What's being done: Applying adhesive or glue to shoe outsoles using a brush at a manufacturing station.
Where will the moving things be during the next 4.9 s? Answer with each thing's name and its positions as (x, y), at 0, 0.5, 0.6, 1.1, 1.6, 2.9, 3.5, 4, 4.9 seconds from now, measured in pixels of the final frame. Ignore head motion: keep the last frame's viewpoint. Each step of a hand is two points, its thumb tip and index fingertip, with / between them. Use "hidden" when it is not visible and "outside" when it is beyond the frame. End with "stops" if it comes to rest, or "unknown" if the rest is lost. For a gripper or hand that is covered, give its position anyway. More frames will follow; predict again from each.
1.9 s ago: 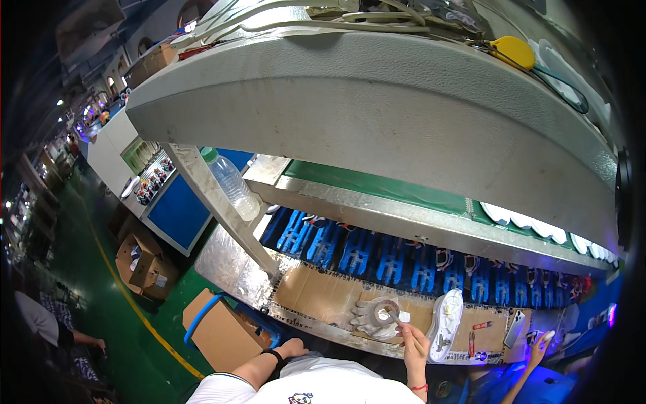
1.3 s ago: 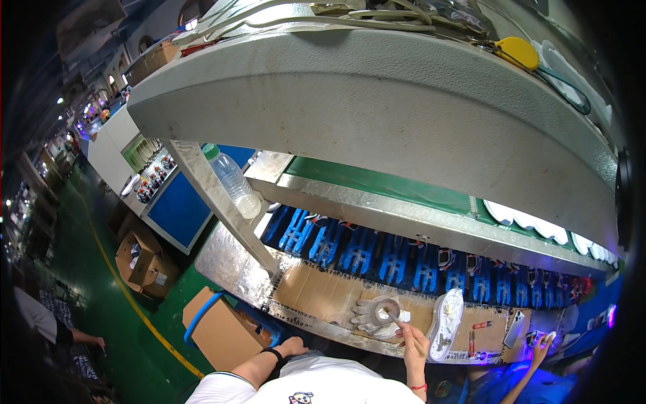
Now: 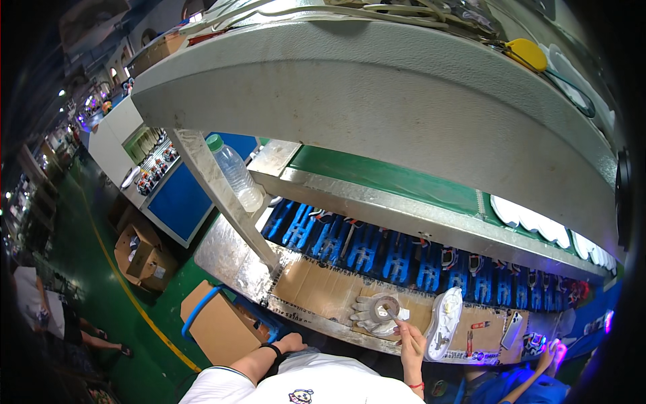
wooden-handled glue brush: (404, 326) (402, 325) (401, 325) (400, 325) (399, 325) hidden (393, 325) (380, 321) (380, 319)
white shoe outsole: hidden hidden hidden hidden hidden (212, 235) (212, 235) (215, 238) (242, 294)

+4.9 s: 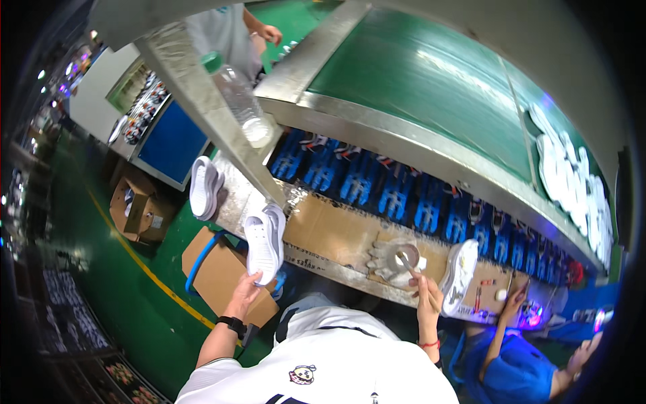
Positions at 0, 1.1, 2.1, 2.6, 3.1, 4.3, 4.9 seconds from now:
wooden-handled glue brush: (416, 277) (419, 276) (445, 291) (436, 292) (445, 289) (457, 295) (426, 293)
white shoe outsole: (262, 245) (356, 228) (384, 210) (397, 212) (403, 211) (539, 125) (539, 125)
white shoe outsole: hidden hidden hidden (377, 215) (377, 215) (359, 229) (391, 211)
left hand: (262, 271)/(264, 263) (335, 239)/(331, 234) (378, 250)/(378, 225) (386, 251)/(386, 226) (391, 251)/(391, 225) (344, 238)/(333, 223) (374, 253)/(375, 232)
right hand: (423, 279)/(414, 276) (418, 273)/(414, 269) (453, 286)/(441, 282) (441, 287)/(431, 284) (452, 284)/(441, 282) (472, 296)/(459, 289) (436, 289)/(423, 286)

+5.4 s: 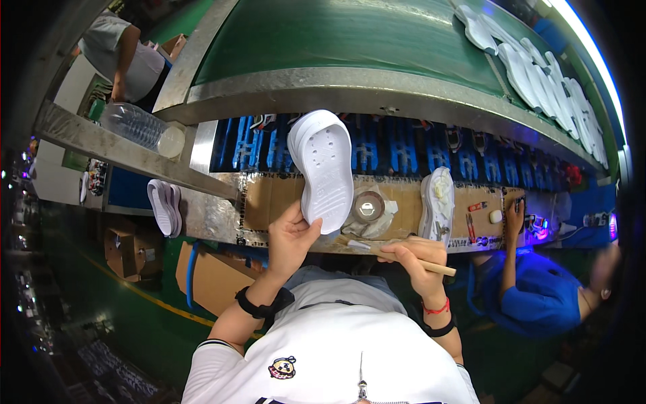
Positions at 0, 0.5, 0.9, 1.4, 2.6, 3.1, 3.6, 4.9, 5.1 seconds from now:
wooden-handled glue brush: (396, 256) (408, 248) (475, 236) (424, 230) (377, 224) (382, 239) (375, 239) (373, 244) (367, 239)
white shoe outsole: (324, 171) (336, 161) (456, 37) (445, 16) stops
white shoe outsole: (161, 207) (161, 207) (161, 207) (161, 207) (234, 218) (254, 200) (259, 202) (293, 167) (292, 164)
left hand: (320, 221)/(313, 193) (331, 214)/(323, 185) (451, 49)/(440, 45) (211, 211)/(212, 216) (244, 249)/(246, 241) (238, 216)/(225, 211) (241, 204)/(236, 201) (297, 221)/(290, 197) (297, 217)/(291, 197)
right hand: (400, 246)/(387, 246) (417, 240)/(403, 239) (496, 244)/(480, 232) (444, 230)/(426, 225) (388, 216)/(372, 219) (394, 230)/(379, 232) (387, 231)/(372, 233) (377, 233)/(365, 233) (376, 231)/(364, 232)

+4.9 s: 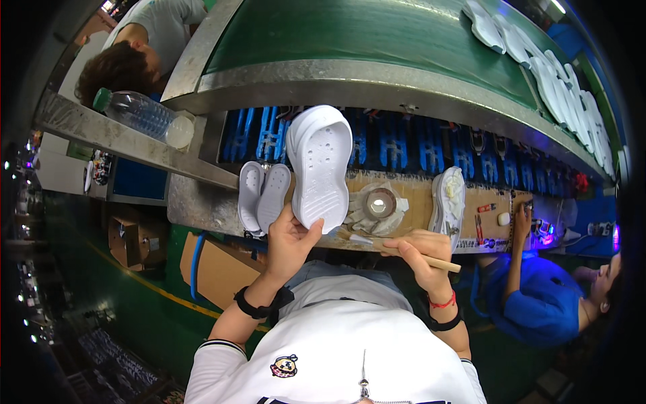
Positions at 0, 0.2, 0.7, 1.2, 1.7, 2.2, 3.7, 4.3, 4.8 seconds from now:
wooden-handled glue brush: (400, 252) (394, 247) (420, 249) (506, 252) (441, 241) (408, 244) (409, 243) (490, 242) (413, 218)
white shoe outsole: (321, 169) (320, 166) (364, 154) (514, 69) stops
white shoe outsole: (274, 197) (274, 197) (274, 197) (274, 197) (277, 197) (306, 179) (349, 163) (478, 52) (476, 47)
left hand: (321, 224)/(314, 198) (322, 221)/(315, 199) (358, 208)/(347, 183) (509, 113)/(490, 102) (267, 211)/(254, 200) (302, 217)/(298, 194) (341, 213)/(332, 184) (478, 84)/(456, 70) (320, 201)/(310, 187)
right hand: (404, 241)/(392, 241) (404, 240)/(392, 240) (436, 243)/(425, 240) (523, 266)/(511, 249) (457, 240)/(441, 233) (421, 237)/(405, 235) (417, 238)/(406, 238) (510, 254)/(497, 239) (419, 217)/(412, 214)

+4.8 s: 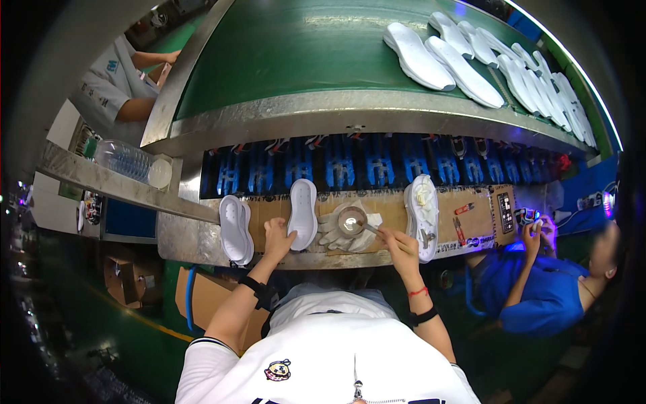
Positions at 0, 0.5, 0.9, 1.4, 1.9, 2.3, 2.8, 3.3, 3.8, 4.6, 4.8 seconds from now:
wooden-handled glue brush: (384, 235) (373, 231) (381, 232) (370, 255) (372, 252) (383, 254) (388, 248) (473, 247) (442, 241) (367, 256) (358, 252)
white shoe outsole: (302, 213) (299, 208) (290, 195) (305, 183) (307, 184) (313, 185) (319, 181) (444, 103) (433, 57) stops
white shoe outsole: (235, 229) (235, 229) (235, 229) (235, 229) (235, 229) (235, 229) (235, 229) (235, 229) (235, 229) (253, 199) (269, 190)
left hand: (293, 230)/(282, 218) (286, 232)/(282, 221) (301, 234)/(294, 216) (314, 226)/(307, 207) (316, 229)/(307, 207) (318, 229)/(311, 208) (323, 227)/(315, 203) (435, 120)/(422, 105) (305, 191)/(288, 180) (278, 237)/(270, 219) (291, 235)/(283, 218)
right hand: (389, 233)/(382, 231) (369, 228)/(365, 227) (387, 229)/(379, 229) (375, 248)/(366, 246) (380, 244)/(371, 244) (385, 245)/(374, 246) (393, 240)/(383, 239) (493, 253)/(476, 241) (462, 244)/(444, 235) (377, 248)/(361, 250) (364, 244)/(352, 245)

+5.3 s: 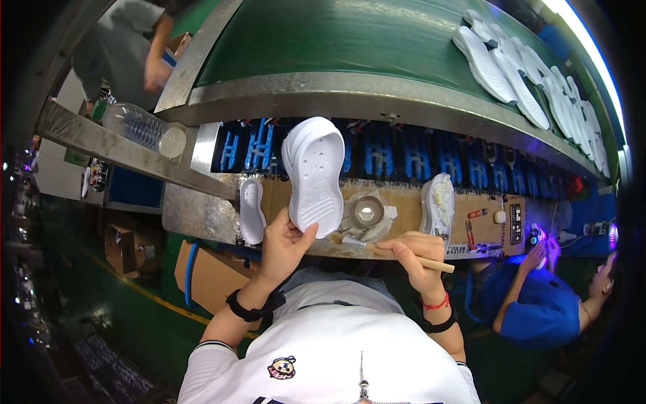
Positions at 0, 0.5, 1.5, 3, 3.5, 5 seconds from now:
wooden-handled glue brush: (392, 252) (396, 250) (457, 250) (387, 248) (395, 247) (400, 243)
white shoe outsole: (315, 177) (365, 131) (454, 54) stops
white shoe outsole: (322, 186) (322, 186) (322, 186) (316, 173) (321, 175) (460, 55)
right hand: (396, 243)/(384, 244) (401, 240)/(389, 241) (476, 256)/(461, 244) (395, 241)/(383, 241) (402, 240)/(390, 240) (414, 238)/(398, 236)

